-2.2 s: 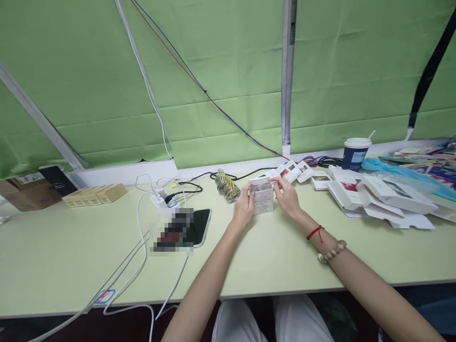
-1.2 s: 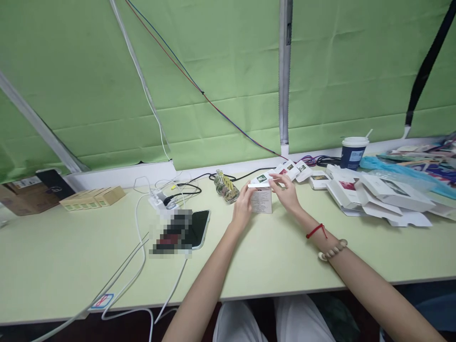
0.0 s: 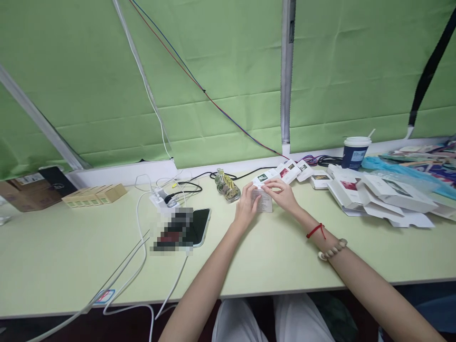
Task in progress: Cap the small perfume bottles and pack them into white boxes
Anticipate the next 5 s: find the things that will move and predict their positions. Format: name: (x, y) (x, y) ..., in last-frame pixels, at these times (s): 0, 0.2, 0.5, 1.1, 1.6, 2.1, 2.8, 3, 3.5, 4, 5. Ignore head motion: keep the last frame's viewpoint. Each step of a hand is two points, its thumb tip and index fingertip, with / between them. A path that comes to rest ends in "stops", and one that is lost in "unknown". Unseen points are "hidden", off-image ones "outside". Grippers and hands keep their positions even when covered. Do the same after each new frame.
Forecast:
small white perfume box with printed back: (263, 199) (263, 198) (264, 199) (263, 195) (260, 193) (250, 188) (248, 181) stops
left hand: (259, 196)/(258, 187) (262, 197)/(259, 189) (261, 196)/(259, 189) (269, 206)/(258, 185) (265, 205)/(254, 182) (247, 199)/(243, 192) (258, 208)/(255, 195) (260, 208)/(255, 196) (258, 207)/(260, 200) (256, 206)/(260, 199) (257, 202)/(256, 197)
right hand: (264, 188)/(262, 189) (264, 187)/(263, 189) (264, 188)/(263, 188) (263, 192)/(265, 181) (261, 199)/(266, 202) (263, 209)/(260, 210) (263, 210)/(259, 209) (263, 210)/(260, 208) (263, 210)/(259, 207) (263, 210)/(258, 207) (264, 194)/(267, 181)

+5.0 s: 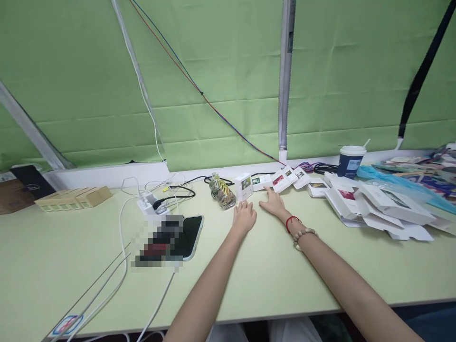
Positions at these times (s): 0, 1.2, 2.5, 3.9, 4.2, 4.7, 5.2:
small white box with green label: (261, 181) (258, 180) (262, 186) (273, 189) stops
left hand: (253, 210)/(253, 205) (253, 209)/(251, 204) (254, 210)/(243, 200) (257, 211)/(260, 210) (259, 215)/(261, 211) (256, 215)/(261, 210) (251, 224)/(257, 226)
right hand: (261, 202)/(264, 188) (258, 194)/(259, 181) (258, 196)/(260, 186) (256, 206)/(259, 201) (260, 207)/(259, 201) (264, 209)/(262, 202) (273, 226)/(266, 220)

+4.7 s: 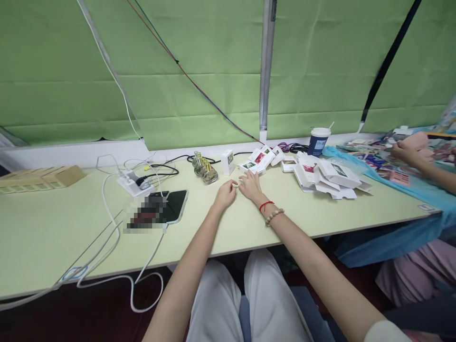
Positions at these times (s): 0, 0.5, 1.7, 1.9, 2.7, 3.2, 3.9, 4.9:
white carton with dark green picture: (338, 173) (338, 173) (347, 172) (345, 172) (318, 166) (281, 175) (253, 186) (253, 186)
left hand: (233, 189)/(238, 185) (228, 196)/(233, 197) (227, 206)/(231, 210) (228, 205)/(232, 209) (229, 205)/(232, 209) (228, 206)/(232, 209) (229, 205)/(233, 204) (245, 208)/(231, 185)
right hand: (240, 184)/(239, 179) (246, 197)/(241, 193) (322, 173)/(320, 172) (324, 171)/(322, 165) (326, 175)/(324, 171) (300, 163)/(298, 156) (264, 194)/(257, 177) (260, 195)/(254, 179)

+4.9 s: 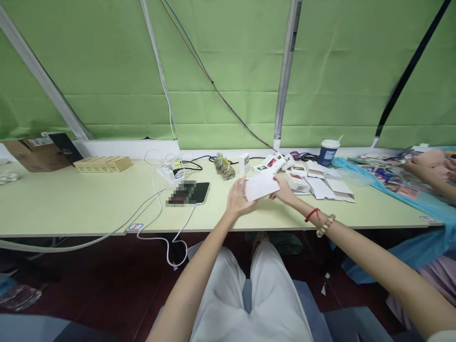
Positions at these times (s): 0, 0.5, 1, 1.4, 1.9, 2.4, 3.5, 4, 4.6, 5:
white carton with dark green picture: (264, 181) (264, 181) (264, 181) (264, 181) (264, 181) (264, 181) (264, 181) (264, 181) (252, 183) (244, 180)
plain white cardboard box insert: (261, 185) (244, 181) (245, 193) (246, 192) (248, 185) (249, 184) (251, 190) (263, 189) stops
left hand: (257, 198)/(247, 178) (246, 188)/(238, 174) (238, 184)/(240, 198) (241, 187)/(240, 198) (240, 185)/(242, 190) (239, 185)/(239, 185) (246, 188)/(244, 198) (244, 188)/(244, 189) (250, 199)/(249, 189) (247, 193)/(239, 179)
right hand: (270, 188)/(266, 176) (247, 189)/(243, 186) (240, 199)/(250, 183) (241, 199)/(251, 184) (244, 194)/(251, 187) (249, 191)/(253, 186) (251, 189)/(251, 188) (265, 186)/(269, 184) (272, 186)/(274, 186) (270, 185)/(269, 188)

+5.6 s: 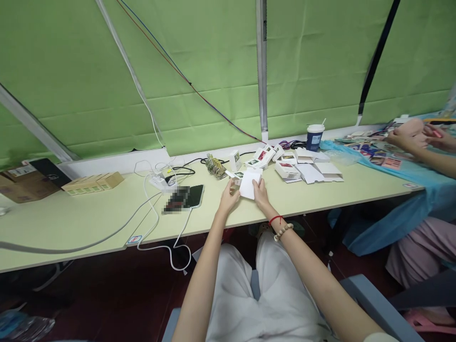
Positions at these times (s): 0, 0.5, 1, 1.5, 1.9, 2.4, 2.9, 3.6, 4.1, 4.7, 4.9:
white carton with dark green picture: (236, 177) (237, 175) (235, 176) (231, 180) (228, 181) (224, 185) (224, 182) stops
left hand: (239, 191)/(235, 177) (239, 190)/(228, 174) (239, 189)/(225, 172) (232, 184)/(219, 173) (225, 182)/(220, 177) (211, 184)/(213, 180) (216, 184)/(218, 181) (224, 185)/(223, 182) (228, 188)/(217, 180) (231, 186)/(211, 179) (229, 186)/(206, 177)

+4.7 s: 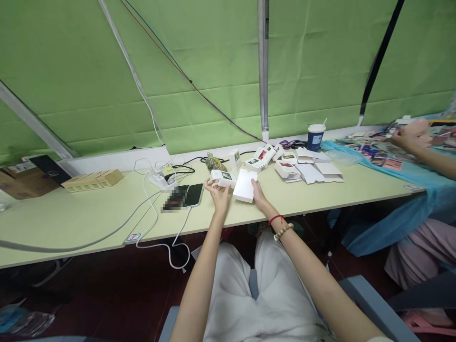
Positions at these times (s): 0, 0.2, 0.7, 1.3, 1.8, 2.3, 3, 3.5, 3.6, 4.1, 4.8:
left hand: (230, 186)/(211, 178) (229, 185)/(206, 176) (229, 184)/(220, 177) (224, 190)/(216, 186) (224, 186)/(218, 178) (227, 188)/(220, 174) (228, 184)/(216, 173) (229, 186)/(218, 171) (228, 187)/(218, 172) (228, 187)/(229, 180) (234, 184)/(215, 176)

